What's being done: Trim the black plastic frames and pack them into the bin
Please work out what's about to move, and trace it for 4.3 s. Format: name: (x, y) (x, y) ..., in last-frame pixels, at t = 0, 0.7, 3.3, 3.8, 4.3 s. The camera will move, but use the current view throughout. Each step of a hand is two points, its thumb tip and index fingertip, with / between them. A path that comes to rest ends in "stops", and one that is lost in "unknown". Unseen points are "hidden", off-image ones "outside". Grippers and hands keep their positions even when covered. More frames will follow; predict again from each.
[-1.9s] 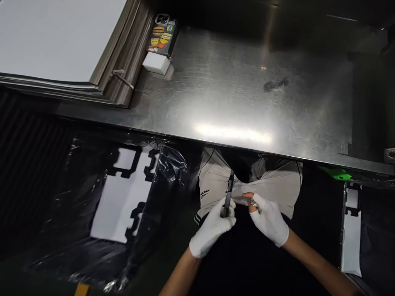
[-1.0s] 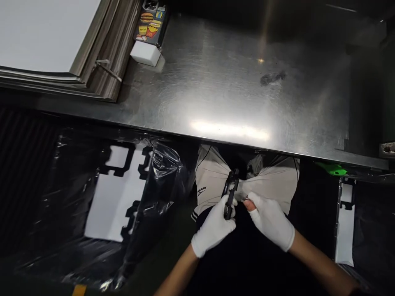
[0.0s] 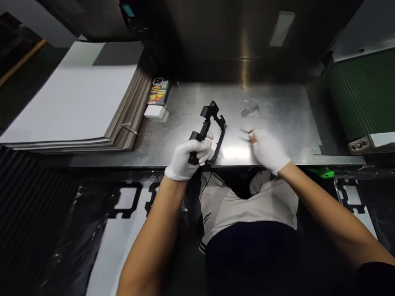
black plastic frame: (209, 134) hidden (100, 280) (96, 276) (92, 249)
cream utility knife: (251, 136) (226, 150) hidden hidden (245, 137)
right hand: (252, 138)/(250, 138) (229, 150)/(229, 152) unknown

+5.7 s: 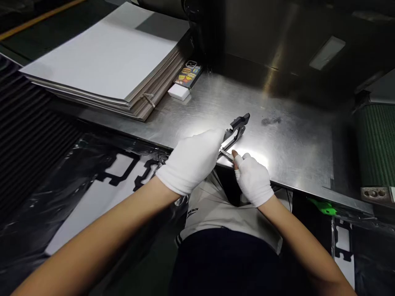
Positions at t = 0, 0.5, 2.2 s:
black plastic frame: (232, 136) (230, 137) (180, 171)
cream utility knife: (230, 158) (256, 150) (266, 152)
left hand: (216, 146)/(218, 145) (214, 145)/(216, 144) (169, 177)/(164, 168)
right hand: (235, 162)/(233, 152) (259, 155)/(260, 148) (215, 160)/(201, 160)

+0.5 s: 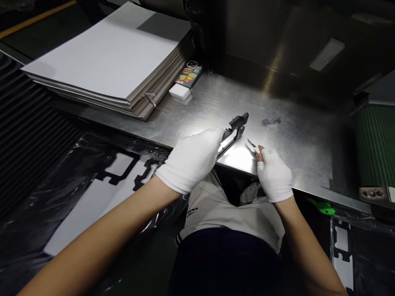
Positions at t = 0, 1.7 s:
black plastic frame: (231, 136) (181, 170)
cream utility knife: (256, 150) (267, 152)
left hand: (215, 145)/(217, 144) (170, 175)/(165, 167)
right hand: (259, 155)/(260, 148) (216, 159)/(202, 160)

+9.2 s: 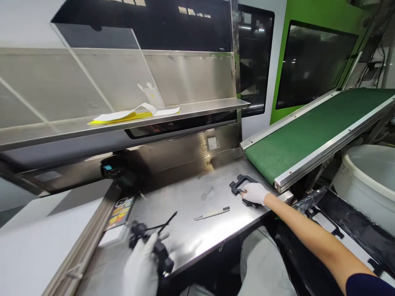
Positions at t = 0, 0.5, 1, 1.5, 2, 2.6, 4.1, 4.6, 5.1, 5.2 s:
cream utility knife: (212, 214) (212, 214) (212, 214) (213, 229) outside outside outside (246, 274) outside outside
right hand: (243, 193)/(248, 194) (314, 206)/(313, 214) unknown

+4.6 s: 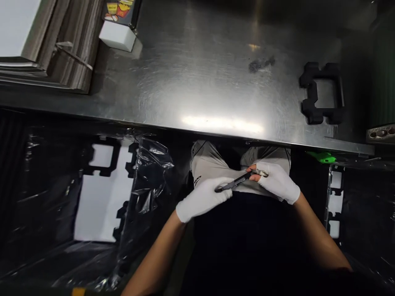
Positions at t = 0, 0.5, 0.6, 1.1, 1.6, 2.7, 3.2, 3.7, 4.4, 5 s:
black plastic frame: (235, 182) (210, 175) (207, 173) (216, 190) (217, 190) (215, 186) (203, 181) (206, 95) (230, 86) (203, 100)
cream utility knife: (259, 173) (238, 193) (240, 191) (238, 208) (239, 208) (257, 192) (275, 172) (272, 122) (230, 120) (253, 101)
left hand: (229, 190)/(228, 189) (223, 171)/(224, 179) (230, 178)/(224, 184) (233, 208)/(227, 202) (236, 207)/(225, 206) (233, 200)/(225, 206) (171, 172)/(219, 185) (199, 112)/(213, 113) (233, 100)/(224, 110) (170, 98)/(179, 114)
right hand: (250, 176)/(246, 171) (227, 195)/(227, 187) (236, 193)/(233, 190) (237, 209)/(243, 214) (237, 206)/(245, 214) (254, 193)/(257, 202) (271, 173)/(267, 177) (272, 127)/(271, 135) (237, 122)/(235, 119) (254, 106)/(255, 99)

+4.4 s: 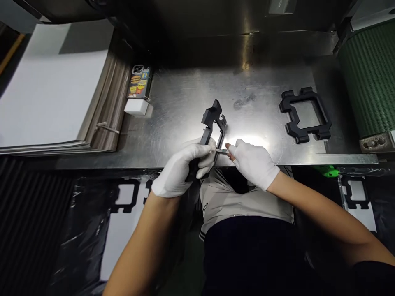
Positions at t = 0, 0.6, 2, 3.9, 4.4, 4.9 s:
black plastic frame: (210, 138) (190, 154) (201, 219) hidden hidden (223, 210)
cream utility knife: (225, 152) (241, 132) (257, 133) stops
white sponge block: (136, 107) (136, 107) (198, 193) (259, 163) (226, 212) (222, 211)
left hand: (212, 150)/(209, 156) (164, 163)/(174, 167) (204, 242)/(205, 233) unknown
right hand: (230, 153)/(230, 149) (242, 137)/(244, 130) (199, 210)/(189, 198) (255, 172)/(256, 156) (227, 223)/(216, 208) (227, 224)/(214, 213)

